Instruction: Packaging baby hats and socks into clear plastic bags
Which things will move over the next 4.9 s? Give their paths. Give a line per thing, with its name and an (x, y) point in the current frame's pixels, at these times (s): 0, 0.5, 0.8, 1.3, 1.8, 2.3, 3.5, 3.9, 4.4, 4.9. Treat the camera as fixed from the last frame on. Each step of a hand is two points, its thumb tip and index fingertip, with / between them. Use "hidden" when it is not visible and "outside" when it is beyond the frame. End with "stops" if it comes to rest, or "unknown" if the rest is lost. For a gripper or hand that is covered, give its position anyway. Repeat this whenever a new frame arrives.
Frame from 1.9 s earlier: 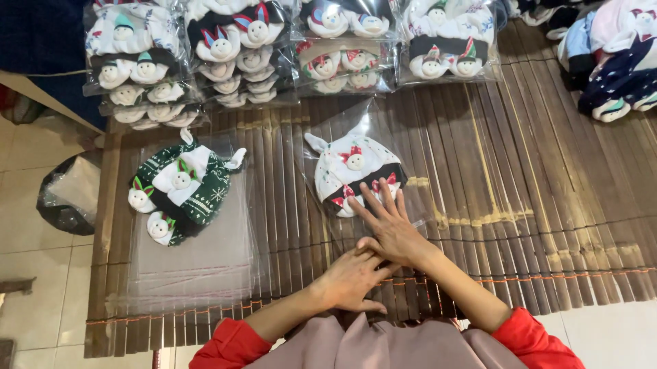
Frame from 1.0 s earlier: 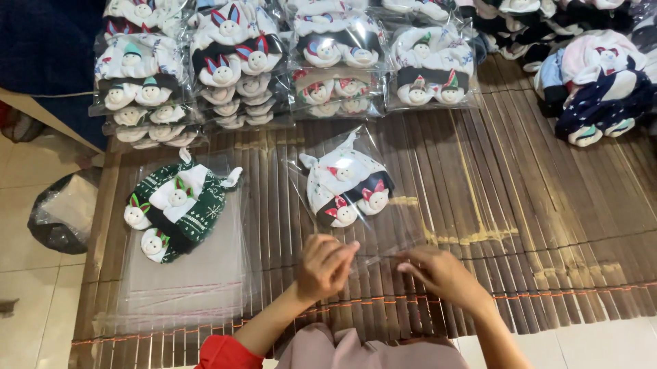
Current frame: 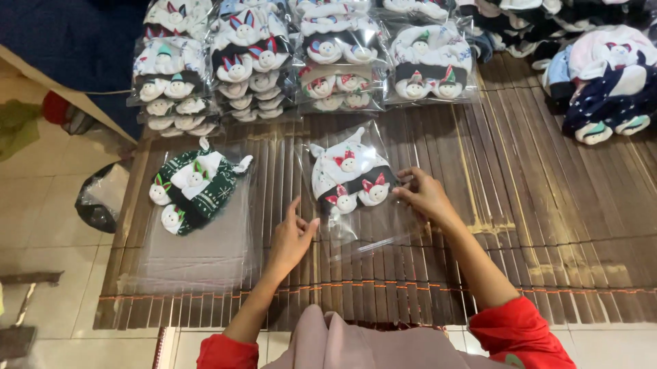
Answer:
bagged white hat and socks with red bunnies: (351, 179) (350, 180) (351, 176) (356, 168) (355, 167) (355, 167) (355, 180) (349, 188) (288, 162) (260, 142)
left hand: (313, 223)/(296, 200) (313, 217)/(301, 193) (320, 219)/(305, 189) (310, 195)/(311, 189) (315, 207)/(305, 193) (349, 214)/(313, 175) (348, 234)/(365, 230) (335, 196)/(339, 200) (271, 174)/(272, 180) (240, 152)/(234, 160)
right hand: (393, 195)/(397, 178) (398, 194)/(403, 172) (397, 200)/(398, 173) (404, 175)/(403, 172) (399, 179)/(402, 170) (399, 176)/(412, 156) (397, 188)/(405, 161) (387, 197)/(396, 163) (383, 195)/(386, 170) (385, 194)/(385, 173)

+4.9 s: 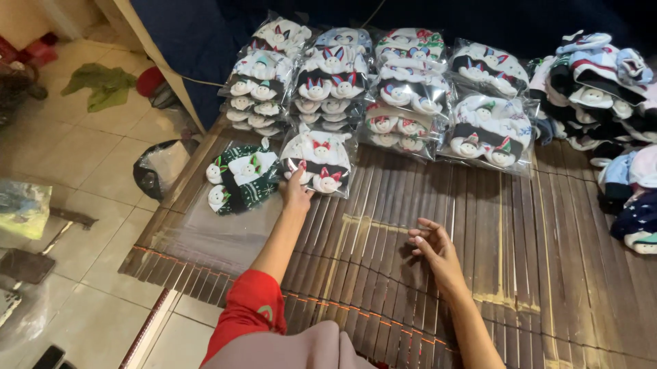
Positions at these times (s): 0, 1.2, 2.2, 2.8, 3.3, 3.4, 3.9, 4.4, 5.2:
navy star-print baby hat: (641, 215) hidden outside outside (623, 245) (597, 241) (486, 227) (468, 199) (478, 208)
navy baby sock with snowman face: (643, 240) hidden outside hidden hidden hidden hidden (414, 268) (436, 263)
navy baby sock with snowman face: hidden hidden outside hidden hidden hidden hidden (450, 263) (464, 260)
pair of pink baby socks: hidden hidden outside outside (656, 221) (644, 229) stops
left hand: (299, 165)/(290, 170) (302, 189)/(289, 189) (332, 215)/(326, 197) (337, 222)/(341, 210) (365, 236)/(379, 231) (373, 245)/(388, 242) (418, 264)/(423, 250) (395, 234)/(396, 208) (420, 278)/(448, 267)
right hand: (417, 238)/(421, 219) (415, 239)/(418, 222) (631, 226)/outside outside (623, 297)/(633, 290) (578, 294)/(599, 287) (438, 296)/(458, 277) (457, 293)/(471, 267) (464, 270)/(466, 258)

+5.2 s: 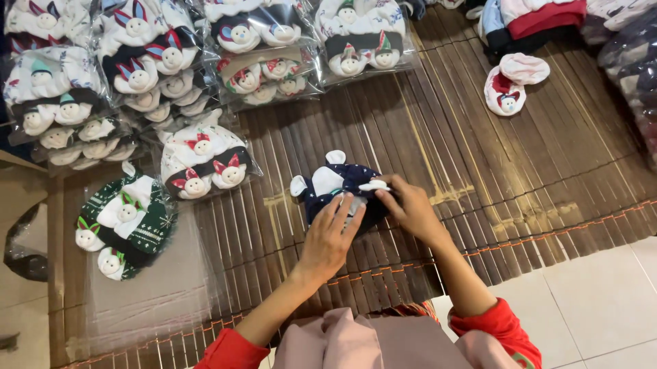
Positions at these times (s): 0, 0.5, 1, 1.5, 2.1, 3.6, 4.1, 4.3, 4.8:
navy baby sock with snowman face: (349, 208) hidden hidden hidden hidden (343, 202) (341, 220) (337, 227) (334, 241)
navy baby sock with snowman face: (374, 187) (391, 183) (360, 216) (370, 208) hidden hidden (372, 218) stops
left hand: (344, 225)/(362, 204) (350, 197)/(344, 197) (350, 192)/(346, 193) (357, 204)/(353, 202) (361, 210)/(356, 210) (341, 234)/(334, 236) (329, 238)/(342, 218) (326, 239)/(340, 208) (331, 242)/(342, 212)
right hand: (378, 194)/(376, 181) (385, 199)/(388, 186) (364, 218)/(359, 212) (376, 202)/(372, 200) (354, 222)/(370, 216) (365, 209)/(361, 197) (350, 243)/(341, 231) stops

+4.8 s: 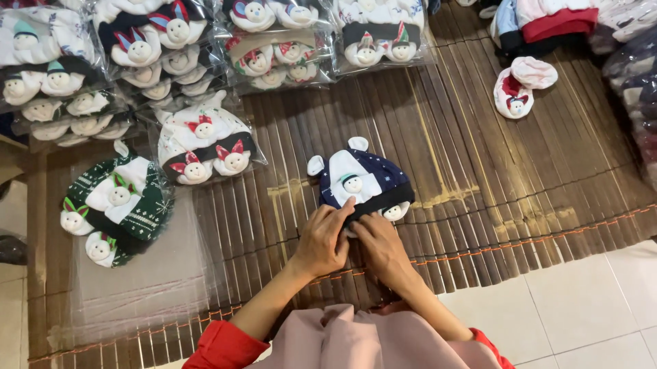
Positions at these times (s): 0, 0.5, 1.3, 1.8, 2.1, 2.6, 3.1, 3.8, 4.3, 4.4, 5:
navy baby sock with snowman face: (395, 210) (382, 213) (386, 209) (385, 211) (384, 212) (384, 211) (398, 207) (398, 207) (398, 207) (398, 207) (384, 214)
left hand: (344, 230)/(359, 200) (358, 230)/(358, 220) (358, 229)/(360, 215) (358, 233)/(352, 214) (360, 229)/(350, 214) (362, 230)/(352, 215) (358, 238)/(349, 214) (346, 229)/(347, 222) (351, 227)/(350, 224) (352, 230)/(349, 228) (358, 227)/(351, 218)
right hand: (360, 235)/(351, 223) (389, 221)/(384, 214) (384, 219)/(393, 201) (380, 214)/(387, 206) (383, 215)/(392, 207) (385, 204)/(394, 204) (353, 226)/(359, 218) (359, 229)/(364, 229) (356, 225)/(356, 228) (359, 224)/(359, 227) (386, 208)/(392, 206)

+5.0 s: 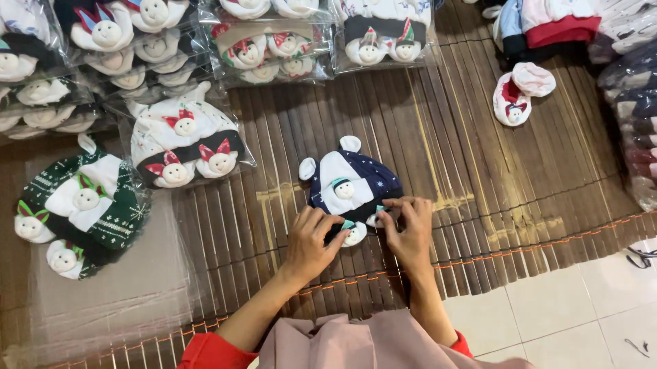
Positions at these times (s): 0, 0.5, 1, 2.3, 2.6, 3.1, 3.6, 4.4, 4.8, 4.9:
navy star-print baby hat: (353, 184) (352, 185) (353, 185) (354, 185) (353, 185) (353, 185) (351, 182) (353, 163) stops
navy baby sock with snowman face: (353, 233) (354, 233) (354, 233) (354, 231) (353, 231) (353, 231) (351, 230) (348, 216) stops
left hand: (350, 229)/(343, 220) (349, 230)/(345, 222) (349, 231)/(345, 223) (349, 231)/(345, 221) (346, 230)/(347, 225) (345, 231)/(352, 231) (344, 229)/(346, 216) (295, 188)/(287, 168) (229, 163)/(182, 137) (230, 162)/(184, 135)
right hand: (380, 210)/(386, 208) (380, 206)/(386, 205) (380, 217)/(379, 210) (392, 214)/(393, 208) (389, 209)/(387, 209) (385, 210)/(381, 209) (383, 210)/(379, 206) (403, 198)/(416, 186) (355, 208)/(356, 198) (346, 214)/(345, 202)

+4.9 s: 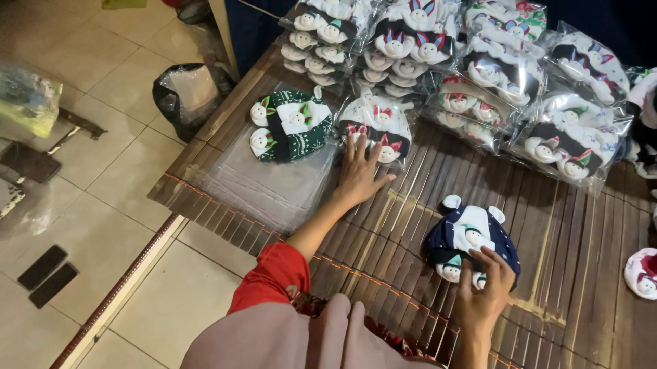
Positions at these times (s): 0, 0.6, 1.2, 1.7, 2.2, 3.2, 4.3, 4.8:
navy star-print baby hat: (472, 238) (472, 238) (472, 238) (472, 238) (472, 238) (472, 238) (503, 248) (510, 247)
navy baby sock with snowman face: (450, 269) (450, 269) (450, 269) (450, 269) (450, 269) (450, 269) (482, 282) hidden
clear plastic bag: hidden (278, 187) (277, 184) (286, 185) (318, 226) (405, 220) (428, 206) (441, 197)
left hand: (392, 175)/(380, 141) (295, 189)/(286, 186) (296, 175)/(294, 175) (301, 164)/(298, 151) (304, 177)/(294, 163) (398, 157)/(395, 148) (425, 215)/(429, 204) (423, 247)/(441, 212)
right hand: (464, 264)/(472, 253) (377, 258)/(378, 250) (301, 192)/(303, 171) (319, 191)/(310, 182) (360, 245)/(355, 237) (471, 266)/(476, 252) (513, 257)/(519, 260) (494, 267)/(517, 259)

